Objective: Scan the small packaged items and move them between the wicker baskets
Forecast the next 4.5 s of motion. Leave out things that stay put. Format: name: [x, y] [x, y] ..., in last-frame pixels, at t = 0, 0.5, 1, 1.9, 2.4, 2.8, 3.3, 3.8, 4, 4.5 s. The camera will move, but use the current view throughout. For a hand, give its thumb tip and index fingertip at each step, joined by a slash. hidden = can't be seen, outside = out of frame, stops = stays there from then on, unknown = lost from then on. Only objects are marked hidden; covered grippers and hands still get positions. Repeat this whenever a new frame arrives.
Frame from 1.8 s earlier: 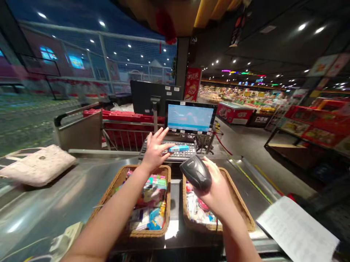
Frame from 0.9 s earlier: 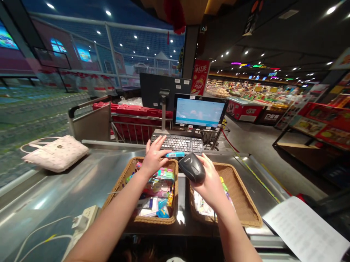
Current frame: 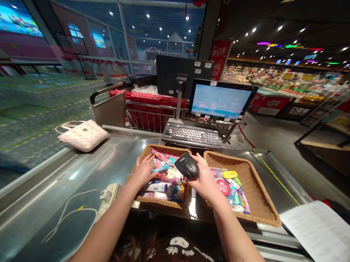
black barcode scanner: [187, 166] [228, 165] [264, 171] [274, 174] [255, 167] [222, 163] [215, 165] [214, 165] [212, 164] [203, 165]
round red-lidded candy tub: [223, 188] [226, 186] [228, 185] [239, 172] [225, 140] [209, 135] [201, 135] [198, 136] [192, 140] [176, 158]
left hand: [158, 172]/[158, 169] [200, 175]/[202, 162] [218, 191]/[231, 179] [234, 180]/[239, 163] [217, 149]/[224, 130] [200, 140]/[209, 124] [194, 141]/[202, 124] [191, 142]/[198, 126] [188, 147]/[194, 130] [173, 167]/[179, 150]
right hand: [190, 178]/[186, 161] [225, 174]/[226, 158] [260, 179]/[265, 164] [268, 181]/[277, 168] [249, 172]/[260, 156] [224, 174]/[222, 157] [217, 176]/[213, 161] [216, 176]/[212, 161] [214, 175]/[211, 161] [204, 176]/[201, 163]

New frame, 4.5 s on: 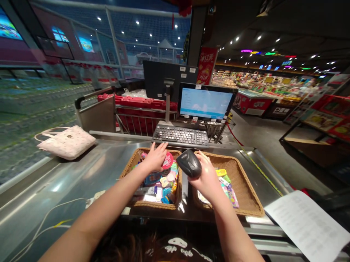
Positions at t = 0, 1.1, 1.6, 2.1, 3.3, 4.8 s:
black barcode scanner: [189, 164] [241, 167] [246, 170] [250, 171] [205, 162] [172, 166]
long white and purple candy packet: hidden hidden hidden [207, 184] [182, 139] [140, 178]
left hand: [162, 169]/[168, 152] [212, 189]/[220, 188] unknown
right hand: [191, 175]/[187, 162] [239, 177]/[242, 164] [244, 180]/[247, 166] [246, 179]/[250, 166] [208, 172]/[205, 158] [174, 178]/[171, 163]

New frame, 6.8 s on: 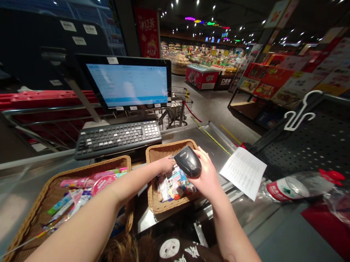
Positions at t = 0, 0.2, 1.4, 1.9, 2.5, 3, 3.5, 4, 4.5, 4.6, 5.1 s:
black barcode scanner: [188, 162] [188, 162] [119, 193] [114, 195] [105, 197] [105, 199] [167, 169] [200, 163] [201, 162] [201, 162] [191, 163]
long white and purple candy packet: hidden [166, 180] outside outside [41, 243] [57, 252] [52, 257] outside stops
pale pink wrapped lollipop: hidden hidden hidden hidden hidden hidden hidden hidden [173, 191] [171, 189] [158, 140]
right hand: [188, 173]/[188, 157] [188, 172]/[189, 156] [130, 204]/[113, 189] [123, 208]/[109, 190] [114, 211]/[102, 194] [112, 213]/[102, 196] [169, 181]/[165, 165] [199, 174]/[200, 157] [198, 170]/[202, 155] [198, 171]/[201, 154] [188, 173]/[190, 153]

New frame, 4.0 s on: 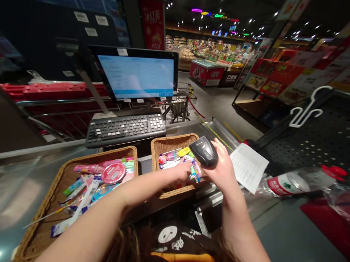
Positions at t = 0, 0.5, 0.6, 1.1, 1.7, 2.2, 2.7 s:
black barcode scanner: [204, 152] [205, 151] [204, 151] [195, 150] [147, 166] [130, 175] [126, 176]
pale pink wrapped lollipop: hidden [176, 180] [174, 178] [164, 130] [108, 123] [84, 128] [82, 145]
left hand: [184, 182]/[188, 178] [187, 170]/[190, 169] [184, 166]/[186, 166] [154, 129]/[154, 132] [85, 122]/[93, 128] [59, 129]/[66, 135] [60, 147]/[67, 152]
right hand: [202, 162]/[204, 147] [201, 159]/[205, 145] [201, 159]/[205, 144] [192, 160]/[195, 141] [151, 177]/[143, 161] [134, 186]/[124, 168] [132, 188]/[122, 169]

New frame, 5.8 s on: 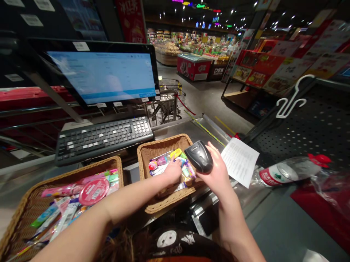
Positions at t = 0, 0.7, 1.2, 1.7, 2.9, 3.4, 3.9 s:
black barcode scanner: [199, 156] [199, 166] [202, 173] [188, 172] [86, 213] [88, 215] [81, 225]
pale pink wrapped lollipop: hidden [167, 188] [166, 190] [169, 187] [25, 162] [22, 172] [48, 207]
left hand: [179, 175]/[181, 174] [179, 174]/[178, 170] [172, 193]/[174, 186] [166, 179]/[165, 181] outside/[4, 173] outside/[6, 183] [23, 216]/[34, 217]
right hand: [196, 168]/[198, 151] [195, 176]/[198, 157] [198, 184]/[201, 163] [186, 183]/[187, 164] [98, 224]/[75, 208] [101, 227]/[76, 212] [94, 237]/[72, 222]

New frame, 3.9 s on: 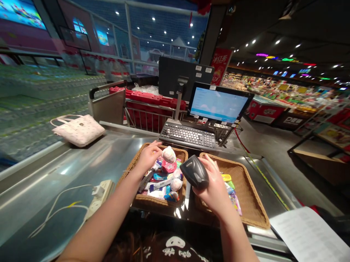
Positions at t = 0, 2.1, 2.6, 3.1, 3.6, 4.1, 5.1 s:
black barcode scanner: [194, 172] [275, 188] [273, 186] [245, 173] [221, 165] [218, 165] [203, 167]
pale pink wrapped lollipop: [169, 154] hidden hidden [163, 190] stops
blue candy tube: hidden hidden [234, 184] [219, 146] [200, 136] [198, 135] [171, 173]
right hand: [196, 183]/[193, 167] [270, 193]/[277, 182] [266, 190]/[273, 181] [243, 181]/[248, 166] [220, 174]/[221, 159] [217, 173]/[217, 158] [204, 178]/[201, 165]

